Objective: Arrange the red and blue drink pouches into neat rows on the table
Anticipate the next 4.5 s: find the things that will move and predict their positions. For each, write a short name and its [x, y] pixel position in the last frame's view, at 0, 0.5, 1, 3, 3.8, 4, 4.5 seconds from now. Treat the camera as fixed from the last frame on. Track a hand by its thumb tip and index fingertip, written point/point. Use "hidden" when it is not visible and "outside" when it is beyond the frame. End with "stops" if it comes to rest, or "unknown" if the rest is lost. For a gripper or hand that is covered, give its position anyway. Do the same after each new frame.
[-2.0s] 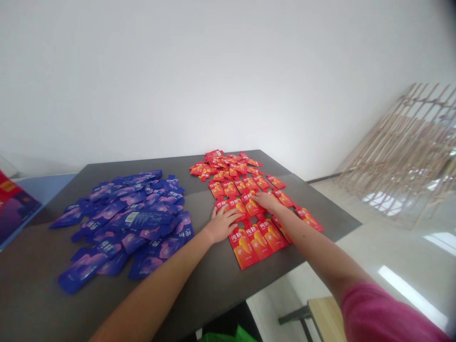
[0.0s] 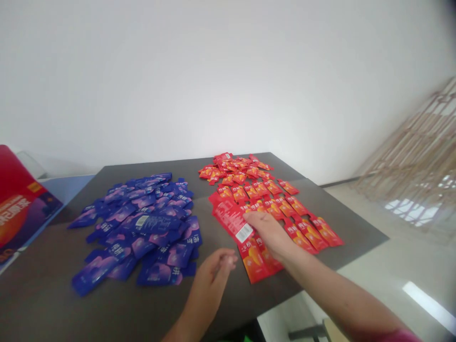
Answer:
small stack of red drink pouches: [232, 218] [283, 194] [275, 204] hidden [273, 208] stops
red drink pouch: hidden hidden hidden [245, 173] [291, 204] [289, 204] [286, 206]
left hand: [229, 259]/[234, 258] [232, 251]/[232, 262] [225, 250]/[227, 258] unknown
right hand: [244, 213]/[245, 227] [291, 207]/[289, 220] [273, 210]/[273, 211] [243, 175]/[243, 175] [305, 217]/[294, 208] [299, 215]/[288, 208] [296, 211]/[289, 207]

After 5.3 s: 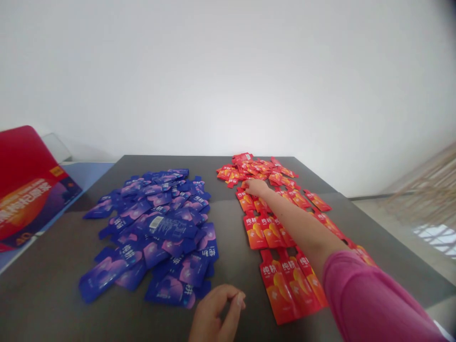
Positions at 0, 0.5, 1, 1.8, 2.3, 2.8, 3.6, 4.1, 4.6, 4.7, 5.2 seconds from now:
red drink pouch: [247, 184] [285, 172] [336, 224] stops
red drink pouch: hidden hidden hidden hidden hidden [237, 179] [233, 170] [230, 169] [303, 240] [320, 272] outside
small stack of red drink pouches: hidden hidden hidden hidden hidden hidden [233, 172] [229, 169] [296, 235] [305, 258] outside
left hand: [239, 295]/[243, 311] [240, 291]/[241, 300] [240, 285]/[238, 287] [242, 284]/[240, 289] [241, 286]/[240, 292] [242, 288]/[242, 295] [235, 178]/[234, 173] [229, 175]/[225, 173] [272, 239]/[278, 221] [283, 282]/[291, 258] outside/[300, 341]
right hand: [246, 190]/[244, 186] [295, 175]/[289, 173] [357, 230]/[342, 223] [340, 224]/[333, 216] [311, 199]/[307, 199] unknown

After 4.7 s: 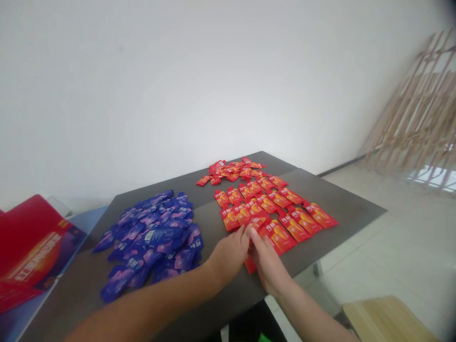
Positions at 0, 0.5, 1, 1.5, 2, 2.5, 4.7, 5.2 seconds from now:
red drink pouch: [254, 225] [256, 280] [245, 242] [249, 245] [250, 252] stops
small stack of red drink pouches: [259, 223] [265, 303] [304, 283] [304, 278] [276, 266] [268, 243] stops
red drink pouch: hidden hidden hidden hidden hidden hidden [208, 176] [220, 191]
small stack of red drink pouches: hidden hidden hidden hidden hidden hidden [206, 177] [216, 192]
left hand: [246, 245]/[251, 227] [254, 273]/[254, 274] [244, 241]/[242, 247] [258, 257]/[258, 264] [247, 241]/[250, 236] [238, 248]/[242, 246] [213, 177]/[207, 177] unknown
right hand: [252, 231]/[247, 226] [261, 278]/[254, 271] [311, 268]/[296, 261] [315, 262]/[295, 251] [290, 269]/[289, 275] [274, 248]/[277, 252] unknown

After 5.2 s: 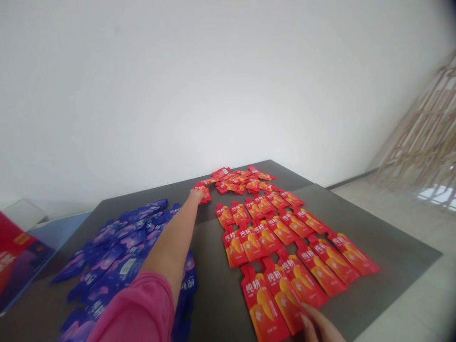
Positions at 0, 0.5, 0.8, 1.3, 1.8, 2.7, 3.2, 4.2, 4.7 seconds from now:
red drink pouch: [223, 206] [252, 253] [296, 324] [317, 265] [321, 267] [333, 267] [328, 264] hidden hidden
small stack of red drink pouches: [219, 207] [241, 249] [269, 301] [221, 259] [226, 263] [261, 292] [262, 295] hidden hidden

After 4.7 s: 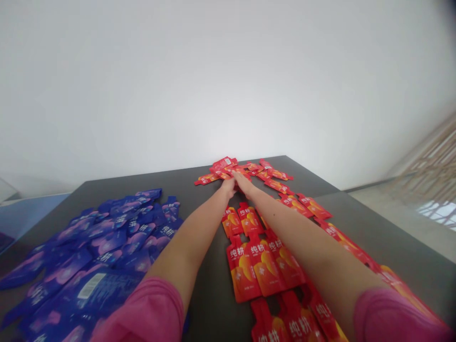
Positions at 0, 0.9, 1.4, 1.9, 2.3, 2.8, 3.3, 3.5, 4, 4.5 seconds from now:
small stack of red drink pouches: [235, 175] [229, 185] [235, 327] outside hidden hidden hidden hidden hidden hidden
red drink pouch: hidden [228, 155] [232, 195] [231, 209] [210, 205] [226, 217] [227, 225] [246, 228] [333, 313] [422, 283]
small stack of red drink pouches: [228, 175] [219, 174] [216, 216] [210, 233] [190, 236] [203, 246] [203, 252] [214, 256] [270, 327] [242, 291]
red drink pouch: hidden hidden hidden hidden hidden hidden hidden hidden [285, 316] [261, 284]
left hand: [238, 174]/[239, 176] [225, 180]/[224, 176] [222, 228]/[223, 216] [216, 228]/[219, 221] [193, 233]/[198, 230] [205, 243]/[211, 242] [206, 248]/[210, 249] [221, 256]/[226, 250] [288, 341]/[283, 305] [253, 293]/[255, 276]

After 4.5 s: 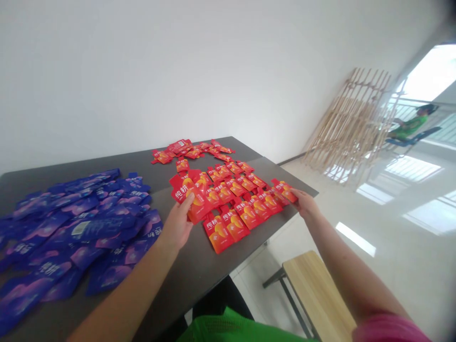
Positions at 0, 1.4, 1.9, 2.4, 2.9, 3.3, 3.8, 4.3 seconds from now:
small stack of red drink pouches: [191, 198] [209, 210] [209, 187] [191, 180] [190, 182] stops
red drink pouch: [199, 191] [199, 207] [170, 211] [143, 223] [147, 223] [157, 217] [197, 175] [198, 178]
left hand: [195, 194]/[197, 189] [209, 204]/[209, 199] [173, 212]/[174, 206] [147, 225]/[148, 219] [152, 225]/[154, 220] [168, 224]/[168, 213] [171, 228]/[169, 218] [173, 228]/[170, 216]
right hand: [289, 187]/[290, 189] [225, 215]/[224, 209] [218, 189]/[222, 188] [197, 180]/[198, 181] [195, 183]/[201, 185] [171, 214]/[179, 219] [206, 171]/[208, 175] [207, 175]/[208, 177]

